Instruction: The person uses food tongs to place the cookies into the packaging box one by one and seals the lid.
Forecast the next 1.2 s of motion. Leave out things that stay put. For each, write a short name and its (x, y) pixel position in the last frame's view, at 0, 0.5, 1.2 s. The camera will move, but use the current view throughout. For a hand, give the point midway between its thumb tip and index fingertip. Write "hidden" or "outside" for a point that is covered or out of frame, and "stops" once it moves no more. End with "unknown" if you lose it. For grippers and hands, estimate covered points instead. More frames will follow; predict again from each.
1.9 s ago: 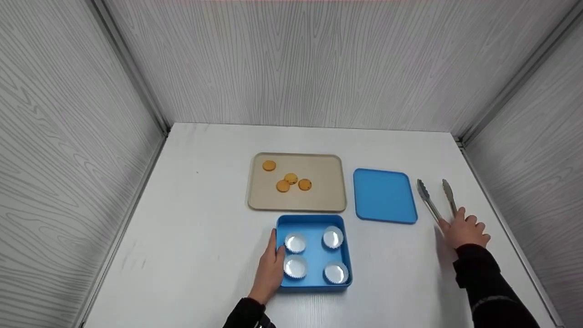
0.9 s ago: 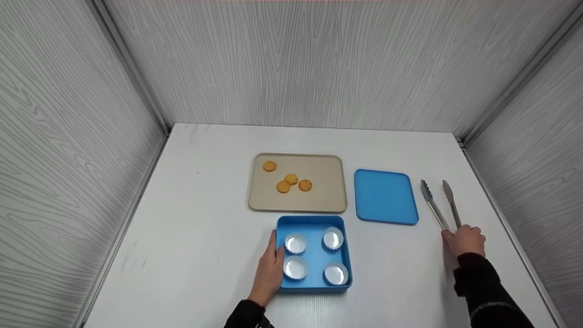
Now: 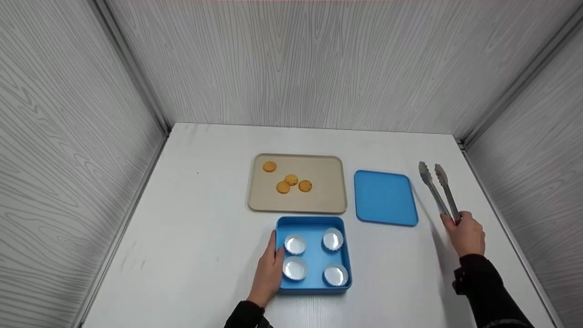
metal tongs with red handle: (442, 194) (410, 174) (362, 175)
right hand: (445, 213) (415, 196) (372, 194)

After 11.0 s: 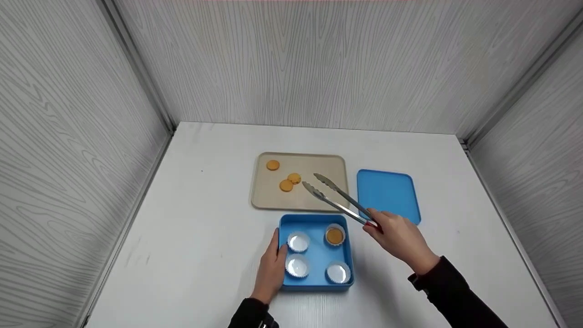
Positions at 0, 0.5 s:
right hand: (360, 218) (348, 213)

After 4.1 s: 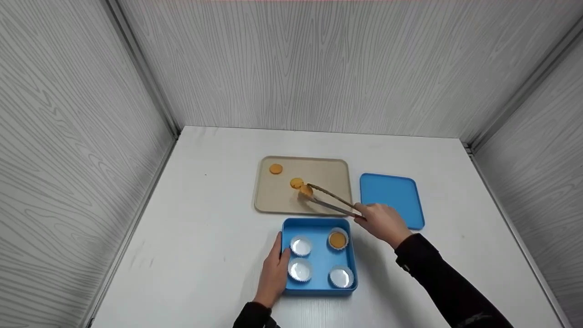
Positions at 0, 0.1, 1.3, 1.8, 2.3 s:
metal tongs with red handle: (333, 202) (335, 203) (344, 219) (344, 230) (344, 246)
round golden cookie: (306, 190) (306, 190) (307, 202) (304, 215) (302, 233)
right hand: (351, 213) (352, 213) (364, 228) (366, 242) (366, 254)

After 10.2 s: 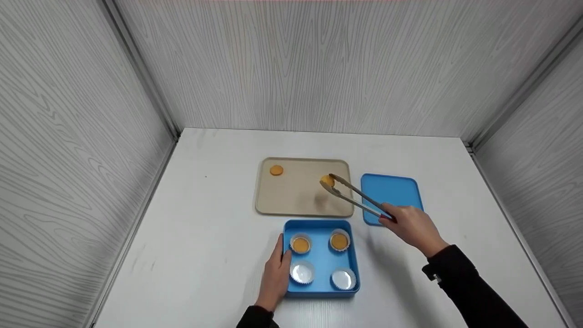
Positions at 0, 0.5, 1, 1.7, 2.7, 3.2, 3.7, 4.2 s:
metal tongs with red handle: (358, 198) (366, 206) (371, 215) (379, 229) (385, 252) (388, 259) (390, 267) (390, 274)
round golden cookie: (327, 180) (332, 187) (334, 195) (337, 210) (336, 241) (338, 249) (340, 260) (342, 271)
right hand: (376, 215) (385, 222) (390, 229) (399, 239) (407, 258) (411, 264) (418, 276) (421, 283)

